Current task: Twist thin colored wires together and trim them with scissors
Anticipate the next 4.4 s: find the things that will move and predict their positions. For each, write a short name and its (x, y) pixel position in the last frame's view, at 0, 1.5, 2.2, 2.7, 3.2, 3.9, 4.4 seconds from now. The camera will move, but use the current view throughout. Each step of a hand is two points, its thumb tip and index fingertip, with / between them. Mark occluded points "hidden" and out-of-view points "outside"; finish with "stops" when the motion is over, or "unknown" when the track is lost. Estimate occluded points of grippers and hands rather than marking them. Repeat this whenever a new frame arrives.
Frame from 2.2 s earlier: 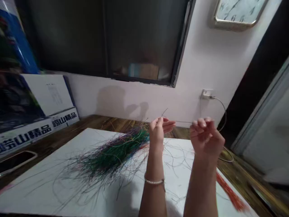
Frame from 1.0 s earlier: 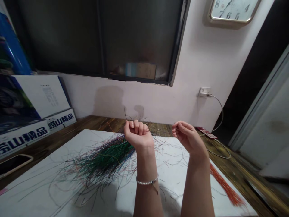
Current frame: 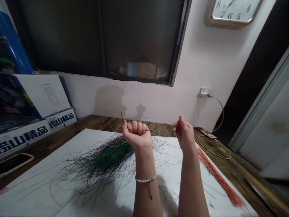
small bunch of thin dark wires: (145, 129) (171, 120) (170, 119) (173, 123) (177, 123) (183, 124) (183, 125)
left hand: (125, 119)/(132, 135) (170, 115)/(160, 131) (166, 112)/(157, 128) (171, 116)/(160, 129) (178, 119)/(172, 128) (180, 122)/(182, 130) (181, 125)/(182, 132)
right hand: (179, 116)/(175, 125) (175, 117)/(174, 119) (176, 123)/(176, 125) (179, 127)/(181, 127) (182, 122)/(184, 123) (192, 116)/(193, 118) (192, 117)/(193, 115)

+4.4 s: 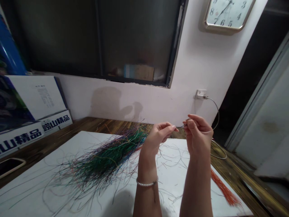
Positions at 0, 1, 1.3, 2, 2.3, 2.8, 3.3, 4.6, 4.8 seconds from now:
small bunch of thin dark wires: (180, 127) (180, 125) (181, 127) (173, 123) (173, 122) (175, 121) (175, 126) (188, 134) (188, 135)
left hand: (177, 127)/(178, 134) (179, 126)/(179, 131) (182, 128)/(180, 133) (174, 121)/(173, 127) (175, 123)/(175, 129) (175, 122)/(176, 126) (176, 129)/(175, 133) (183, 137)/(183, 140) (181, 139)/(181, 142)
right hand: (188, 119)/(189, 117) (190, 121)/(192, 118) (195, 120)/(194, 117) (178, 116)/(172, 116) (178, 116)/(174, 116) (181, 117)/(176, 114) (180, 120)/(175, 120) (206, 122)/(205, 127) (213, 123)/(211, 129)

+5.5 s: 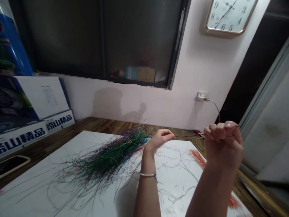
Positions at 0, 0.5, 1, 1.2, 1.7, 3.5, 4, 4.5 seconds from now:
small bunch of thin dark wires: (190, 136) (194, 138) (195, 140) (199, 141) (190, 141) (162, 124) stops
left hand: (175, 136)/(175, 140) (176, 139)/(176, 146) (178, 143)/(179, 147) (174, 137)/(175, 141) (165, 138)/(166, 142) (165, 125)/(165, 126) stops
right hand: (225, 128)/(228, 130) (228, 130)/(235, 132) (228, 135)/(241, 133) (244, 143)/(264, 139) (239, 132)/(245, 134) (175, 143)/(176, 144) unknown

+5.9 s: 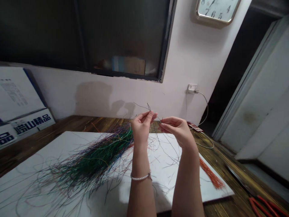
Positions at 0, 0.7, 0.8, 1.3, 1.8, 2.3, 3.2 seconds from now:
small bunch of thin dark wires: (150, 112) (150, 112) (154, 114) (162, 118) (166, 122) (169, 123) (168, 120)
single thin dark wire: (157, 128) (162, 123) (164, 124) (164, 134) (166, 137) (168, 139) (158, 136)
left hand: (154, 112)/(153, 112) (153, 114)/(152, 114) (156, 115)/(156, 116) (164, 120)/(165, 121) (167, 125)/(169, 128) (170, 126)/(173, 126) (168, 123)/(169, 125)
right hand: (161, 125)/(161, 122) (166, 120)/(167, 121) (166, 120)/(167, 120) (165, 120)/(165, 120) (167, 124)/(168, 121) (170, 119)/(172, 121) (173, 114)/(174, 114)

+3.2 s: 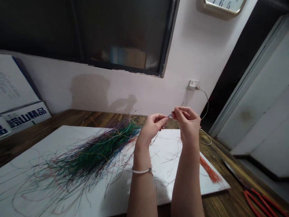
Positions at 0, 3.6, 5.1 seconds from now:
small bunch of thin dark wires: (169, 116) (146, 104) (162, 108)
single thin dark wire: (159, 131) (146, 123) (159, 118)
left hand: (169, 119)/(170, 120) (147, 107)/(147, 110) (163, 111)/(163, 111)

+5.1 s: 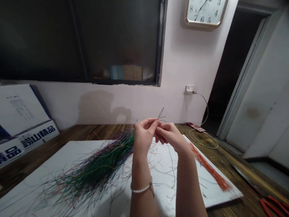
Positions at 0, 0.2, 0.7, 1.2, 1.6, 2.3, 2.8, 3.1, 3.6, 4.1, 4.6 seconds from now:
single thin dark wire: (156, 128) (154, 127) (154, 128) (152, 141) (149, 147) (151, 148) (152, 148) (151, 149) (151, 149) (150, 150) (154, 150)
left hand: (160, 120)/(159, 121) (157, 119)/(157, 119) (158, 119)/(158, 119) (158, 121)/(159, 122) (161, 121)/(162, 126) (159, 121)/(159, 124) (160, 121)/(160, 124) (160, 121)/(160, 124) (161, 121)/(161, 125) (161, 122)/(161, 125) (164, 123)/(164, 126)
right hand: (153, 128)/(156, 139) (155, 125)/(156, 128) (161, 122)/(162, 120) (162, 121)/(161, 123) (167, 118)/(167, 120) (172, 118)/(174, 120) (167, 118)/(167, 118) (169, 119)/(168, 119) (170, 120)/(170, 120) (171, 119)/(174, 117) (172, 117)/(173, 116)

